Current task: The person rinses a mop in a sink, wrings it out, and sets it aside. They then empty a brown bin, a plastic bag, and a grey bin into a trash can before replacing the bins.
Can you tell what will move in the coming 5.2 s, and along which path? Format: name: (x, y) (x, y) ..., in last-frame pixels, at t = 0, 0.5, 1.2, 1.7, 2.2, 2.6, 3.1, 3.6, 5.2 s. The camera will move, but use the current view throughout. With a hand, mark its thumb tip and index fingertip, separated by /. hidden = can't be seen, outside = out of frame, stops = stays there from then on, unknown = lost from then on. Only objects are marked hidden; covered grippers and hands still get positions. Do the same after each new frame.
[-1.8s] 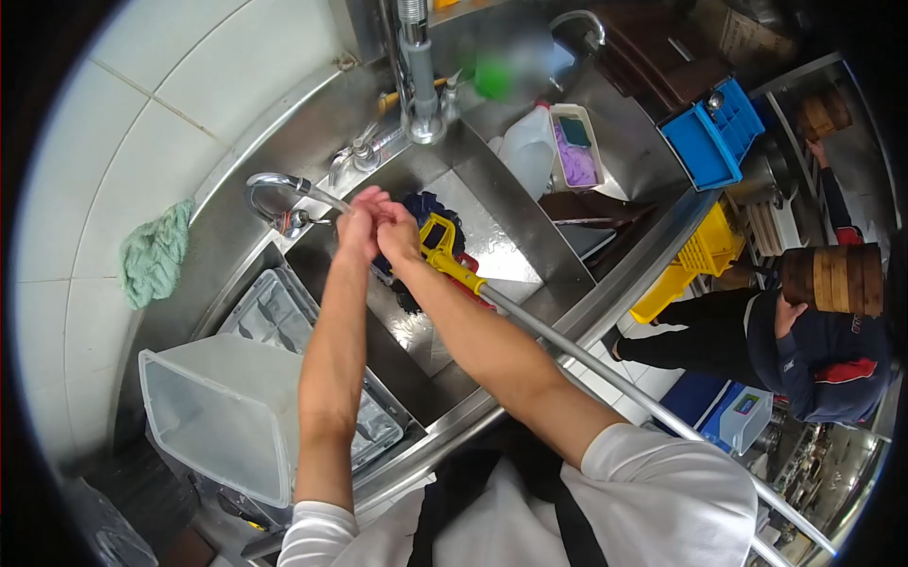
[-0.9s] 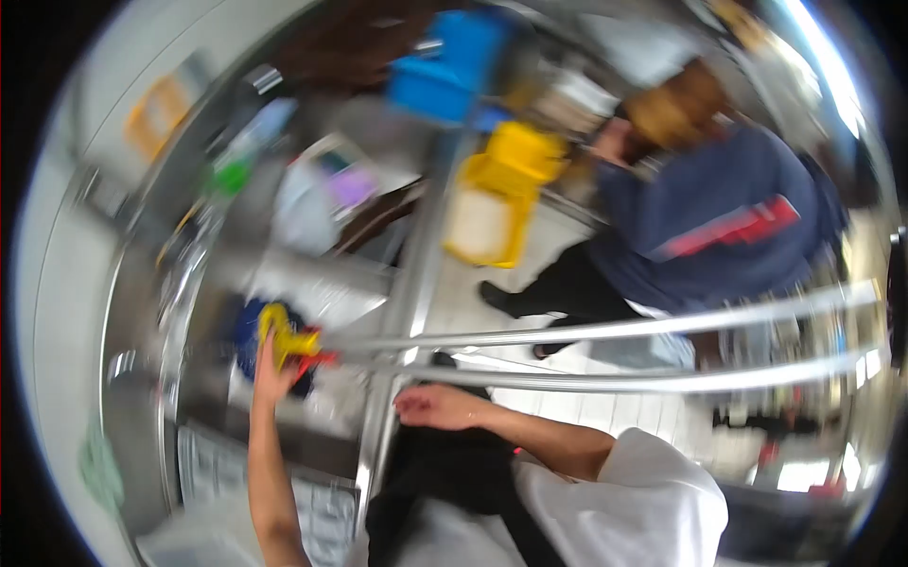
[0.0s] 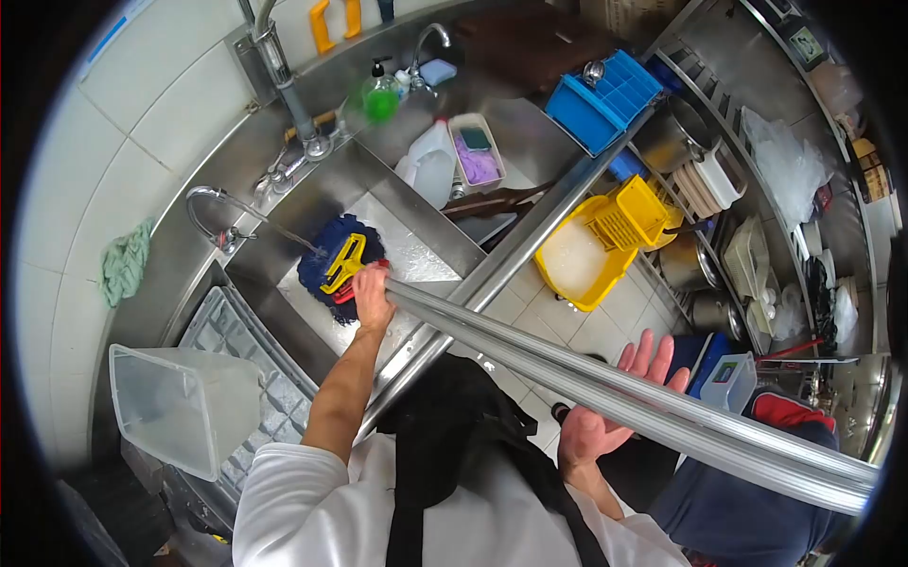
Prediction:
pair of blue string mops with yellow and red clamps and metal handles: (475, 329) (531, 268) (468, 260) (477, 271) (508, 311) (527, 304) (490, 278) (477, 282) (504, 309)
left hand: (392, 287)/(388, 268) (405, 268)/(379, 244) (381, 285)/(369, 269) (389, 283)/(380, 266) (416, 298)/(404, 285) (422, 303)/(414, 282) (398, 283)/(388, 269) (397, 288)/(388, 278) (417, 290)/(403, 277)
right hand: (586, 408)/(691, 367) (717, 242)/(729, 218) (694, 187)/(682, 222) (742, 237)/(732, 218) (861, 272)/(857, 260) unknown

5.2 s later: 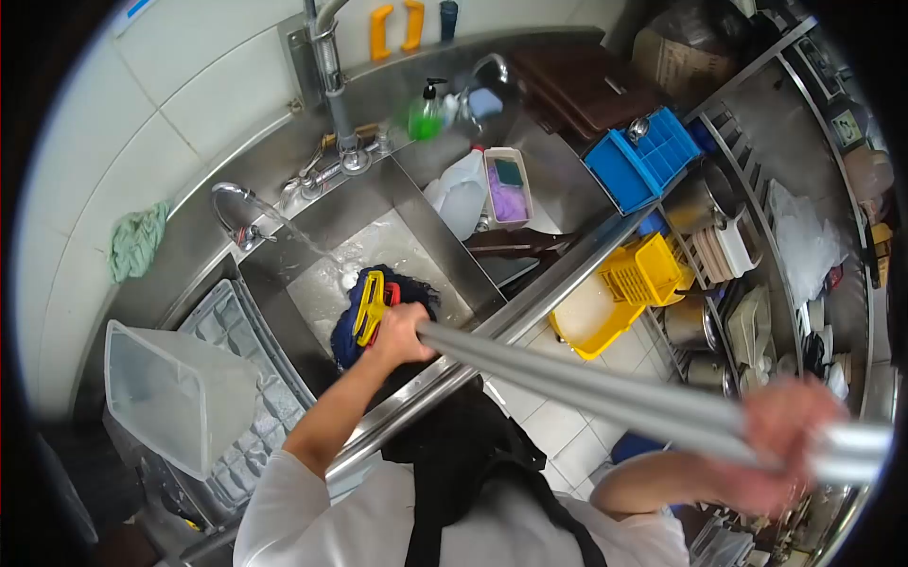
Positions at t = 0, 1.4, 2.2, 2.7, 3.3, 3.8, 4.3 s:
pair of blue string mops with yellow and red clamps and metal handles: (518, 366) (566, 313) (482, 338) (470, 399) (454, 369) (440, 354) (459, 349)
left hand: (436, 333)/(424, 318) (438, 346)/(435, 319) (406, 315)/(408, 298) (430, 349)/(414, 329) (406, 335)/(396, 316) (401, 315)/(388, 298) (402, 325)/(396, 303)
right hand: (800, 434)/(809, 416) (693, 342)/(697, 350) (694, 435)/(702, 406) (787, 512)/(788, 522) (780, 491)/(737, 533) (662, 495)/(662, 506) (633, 482)/(672, 452)

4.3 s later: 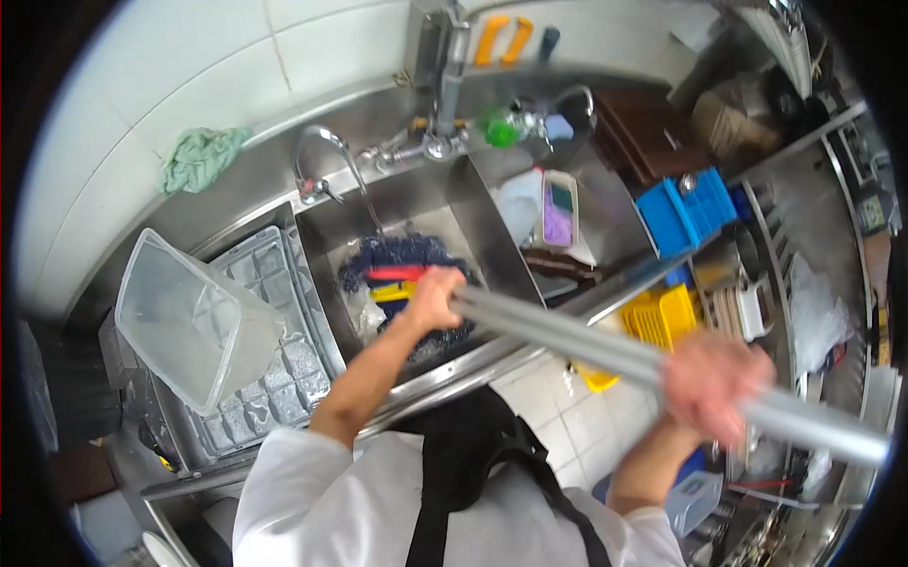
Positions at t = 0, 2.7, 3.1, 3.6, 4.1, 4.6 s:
pair of blue string mops with yellow and red clamps and metal handles: (539, 326) (540, 320) (542, 333) (506, 283) (542, 335) (544, 302)
left hand: (459, 306)/(460, 283) (470, 299)/(464, 275) (473, 298)/(466, 277) (448, 281)/(444, 261) (478, 296)/(466, 278) (459, 293)/(462, 269)
right hand: (704, 426)/(733, 400) (780, 432)/(781, 422) (797, 455)/(782, 451) (620, 332)/(626, 308) (762, 463)/(747, 442) (715, 392)/(699, 381)

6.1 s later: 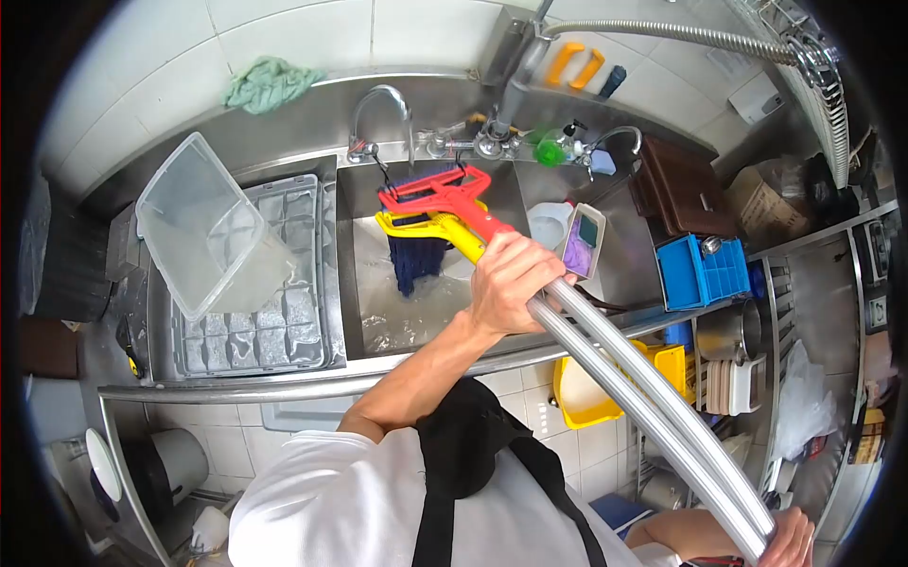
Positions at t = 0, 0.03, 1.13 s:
pair of blue string mops with yellow and red clamps and metal handles: (596, 340) (597, 339) (570, 309)
left hand: (570, 277)/(556, 271) (572, 277)/(559, 269) (555, 247)/(540, 240)

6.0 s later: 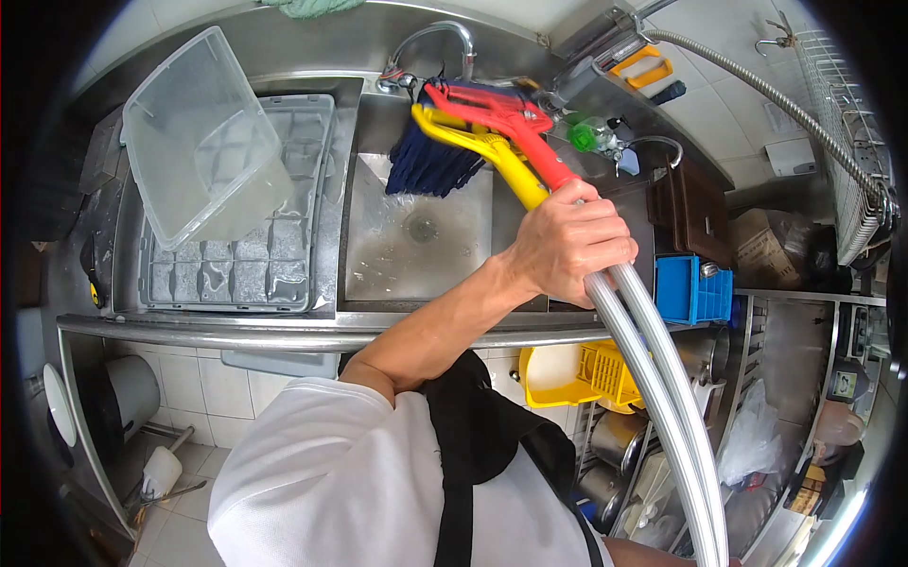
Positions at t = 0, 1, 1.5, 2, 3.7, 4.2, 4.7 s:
pair of blue string mops with yellow and red clamps and metal handles: (631, 315) hidden hidden (629, 316) (560, 264) (592, 319) (553, 290)

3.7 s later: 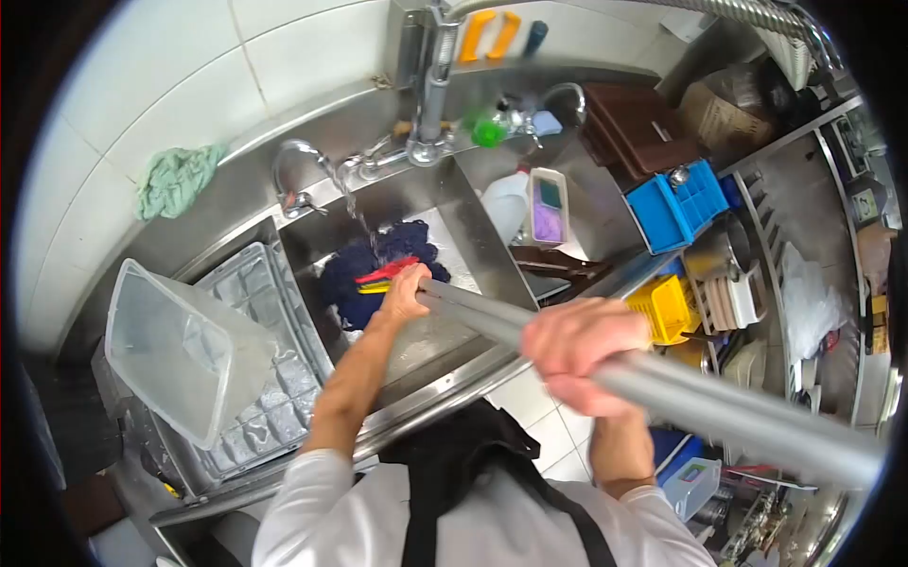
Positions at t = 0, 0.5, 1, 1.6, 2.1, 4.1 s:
pair of blue string mops with yellow and red clamps and metal handles: (490, 316) (531, 365) (503, 334) (521, 360) (524, 348) (551, 385)
left hand: (434, 298)/(427, 279) (454, 326)/(448, 295) (444, 316)/(441, 295) (454, 323)/(449, 298) (442, 319)/(443, 296) (470, 349)/(477, 336)
right hand: (609, 396)/(614, 401) (757, 462)/(731, 460) (611, 394)/(609, 408) (684, 469)/(682, 463) (646, 435)/(668, 422) (722, 422)/(704, 422)

